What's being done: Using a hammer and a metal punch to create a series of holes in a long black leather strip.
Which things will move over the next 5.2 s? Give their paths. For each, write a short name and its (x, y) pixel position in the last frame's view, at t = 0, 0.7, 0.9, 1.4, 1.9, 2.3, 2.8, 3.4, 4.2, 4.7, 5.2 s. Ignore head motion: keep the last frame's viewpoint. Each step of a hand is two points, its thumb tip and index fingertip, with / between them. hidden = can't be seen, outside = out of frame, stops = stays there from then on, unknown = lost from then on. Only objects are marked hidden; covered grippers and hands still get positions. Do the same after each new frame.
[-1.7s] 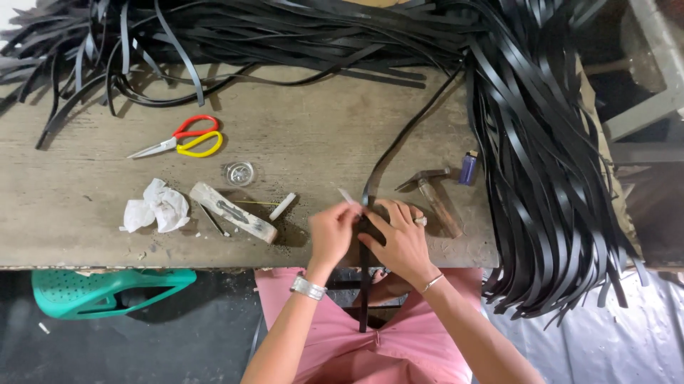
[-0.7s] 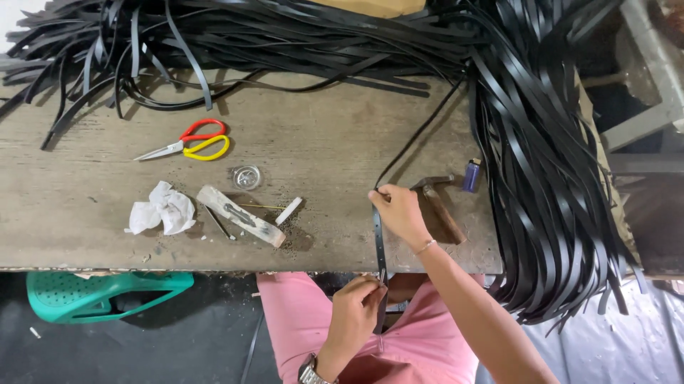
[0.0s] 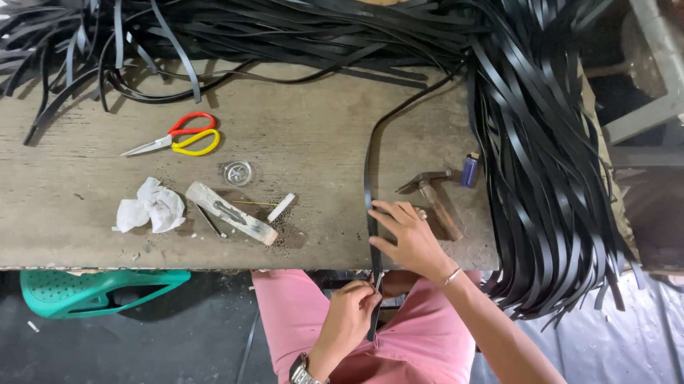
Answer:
wooden-handled hammer: (432, 196) (432, 196) (432, 196) (432, 196) (432, 196) (427, 202) (406, 210) (431, 190) (431, 190) (431, 190) (416, 195)
thin metal punch: (378, 283) (362, 207) (360, 205) (363, 205) (368, 212) (372, 214) (373, 214) (372, 211) (358, 193) (366, 200) (369, 201)
left hand: (377, 296)/(377, 302) (365, 211)/(366, 207) (363, 210)/(365, 206) (369, 211)/(368, 208) (375, 217)/(371, 219) (376, 218)/(371, 220) (372, 218)/(371, 219) (374, 218)/(372, 220) (361, 196)/(363, 199) (371, 203)/(368, 205) (371, 207)/(367, 209)
right hand: (372, 237)/(371, 210) (365, 247)/(371, 208) (367, 248)/(372, 209) (366, 246)/(370, 208) (401, 214)/(417, 193) (418, 218)/(428, 221) (390, 224)/(409, 232) (397, 220)/(401, 198) (368, 238)/(374, 212) (384, 223)/(386, 204) (411, 212)/(423, 226)

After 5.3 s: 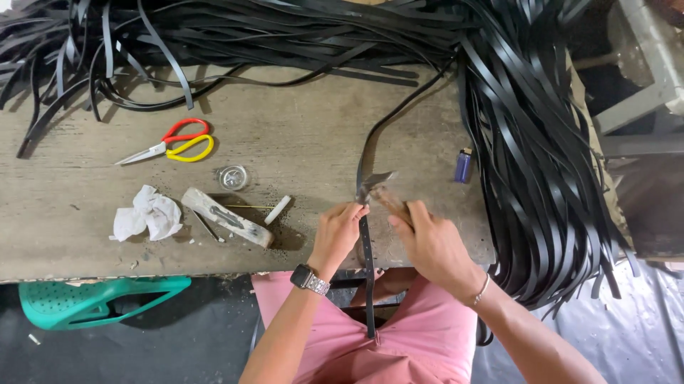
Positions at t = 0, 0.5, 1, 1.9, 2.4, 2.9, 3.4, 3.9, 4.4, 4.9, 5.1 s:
wooden-handled hammer: (393, 203) (399, 197) (421, 194) stops
thin metal punch: (366, 204) (366, 204) (364, 202) (352, 274) (343, 270) (371, 271) (328, 248) (374, 281) (419, 270) (415, 268) (403, 271)
long black leather strip: (361, 166) (361, 164) (361, 162) (357, 176) (343, 180) (351, 174) stops
left hand: (365, 208)/(365, 210) (365, 208)/(365, 211) (367, 208)/(364, 213) (356, 275)/(363, 281) (347, 270)/(358, 273) (372, 271)/(379, 281) (335, 250)/(340, 250) (386, 276)/(378, 270) (386, 271)/(394, 259) (368, 257)/(370, 245) (385, 264)/(385, 256)
right hand: (392, 221)/(410, 221) (396, 217)/(413, 224) (373, 227)/(372, 209) (365, 237)/(368, 210) (366, 251)/(362, 227) (375, 252)/(373, 269) (375, 243)/(371, 237) (386, 285)/(380, 303) (414, 296)/(412, 301) (416, 291)/(408, 305) (405, 297)/(397, 306)

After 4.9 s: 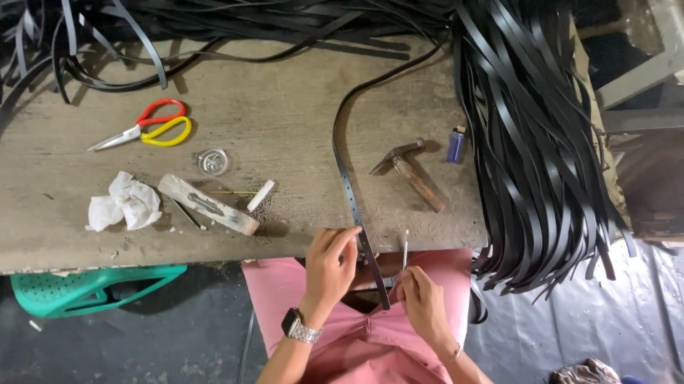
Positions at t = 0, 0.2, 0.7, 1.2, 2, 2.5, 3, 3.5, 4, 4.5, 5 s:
thin metal punch: (405, 252) (392, 255) (378, 256) (370, 260) (371, 266) (396, 254) (314, 202) (303, 212) stops
long black leather strip: (337, 150) (337, 150) (337, 150) (337, 150) (337, 150) (337, 150) (333, 144) (417, 210) (409, 79) outside hidden
left hand: (355, 241)/(358, 229) (372, 249)/(373, 240) (374, 266)/(375, 256) (362, 273)/(363, 263) (367, 263)/(379, 259) (360, 255)/(365, 247) (314, 214)/(309, 217) (400, 205)/(399, 202) (295, 21)/(295, 21) outside (476, 212)/(487, 212)
right hand: (406, 275)/(399, 288) (394, 281)/(387, 290) (395, 262)/(387, 255) (387, 264)/(385, 274) (375, 288)/(369, 291) (397, 276)/(390, 281) (358, 236)/(371, 231) (463, 231)/(456, 220) (658, 180)/(647, 184) outside (555, 207)/(550, 199)

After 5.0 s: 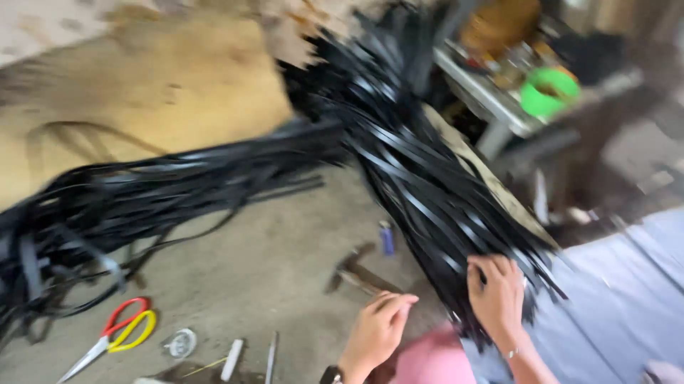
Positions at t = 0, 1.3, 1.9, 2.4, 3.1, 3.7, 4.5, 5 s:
thin metal punch: (271, 357) (271, 357) (271, 357) (271, 357) (266, 345) (254, 337) (291, 356) (287, 345)
long black leather strip: hidden (399, 314) (337, 293) (300, 247) (280, 262) stops
left hand: (405, 305)/(415, 300) (410, 343)/(427, 353) (323, 370)/(357, 383) outside (286, 354)/(287, 356) (262, 355)/(255, 359) (293, 354)/(300, 343) (291, 340)/(300, 341)
right hand: (474, 267)/(469, 261) (419, 368)/(404, 358) (327, 286)/(323, 298) (290, 238)/(270, 247) (311, 370)/(295, 332) (312, 369)/(300, 324) (311, 368)/(300, 320) (310, 363)/(300, 316)

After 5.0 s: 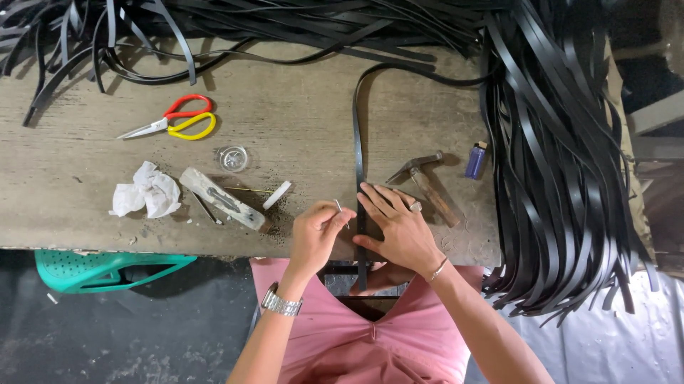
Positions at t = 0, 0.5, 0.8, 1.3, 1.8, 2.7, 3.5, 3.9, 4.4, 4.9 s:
wooden-handled hammer: (426, 187) (426, 187) (426, 187) (426, 187) (426, 187) (426, 187) (423, 200) (417, 232) (427, 198) (434, 197)
thin metal punch: (342, 213) (350, 207) (351, 207) (350, 208) (349, 206) (356, 208) (364, 218) (366, 218) (367, 220) (357, 211)
left hand: (347, 211)/(353, 216) (354, 206)/(356, 207) (353, 205)/(358, 207) (350, 204)/(362, 201) (352, 210)/(356, 200) (360, 215)/(365, 210) (361, 219)/(363, 228) (361, 221)/(364, 233) (364, 226)/(365, 229) (362, 218)/(359, 221)
right hand: (353, 241)/(359, 195) (350, 243)/(358, 193) (349, 242)/(357, 193) (350, 242)/(358, 193) (351, 242)/(359, 193) (351, 244)/(358, 194) (423, 214)/(426, 223) (417, 249)/(421, 245) (425, 210)/(437, 198) (356, 232)/(359, 207)

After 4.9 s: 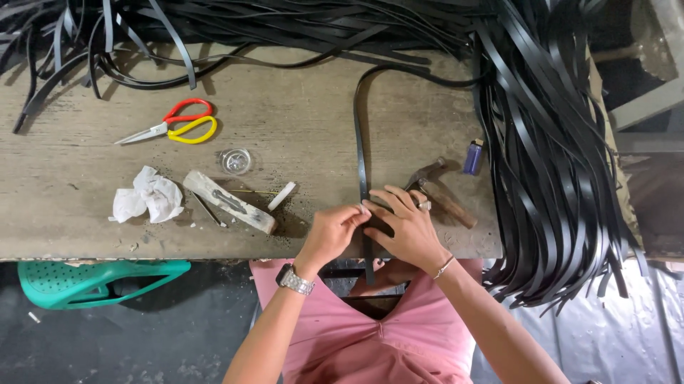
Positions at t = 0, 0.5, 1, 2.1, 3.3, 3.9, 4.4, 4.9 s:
wooden-handled hammer: (436, 194) (436, 194) (436, 194) (417, 203) (437, 182) (437, 182) (437, 182) (431, 186)
left hand: (369, 215)/(366, 218) (363, 205)/(365, 208) (365, 206)/(367, 208) (370, 216)/(367, 221) (369, 216)/(372, 217) (358, 200)/(364, 205) (365, 203)/(368, 208) (365, 209)/(369, 210)
right hand: (363, 230)/(365, 204) (363, 240)/(367, 208) (364, 239)/(368, 208) (416, 227)/(428, 231) (366, 228)/(368, 202) (365, 237)/(373, 214) (368, 238)/(370, 210) (431, 198)/(438, 202)

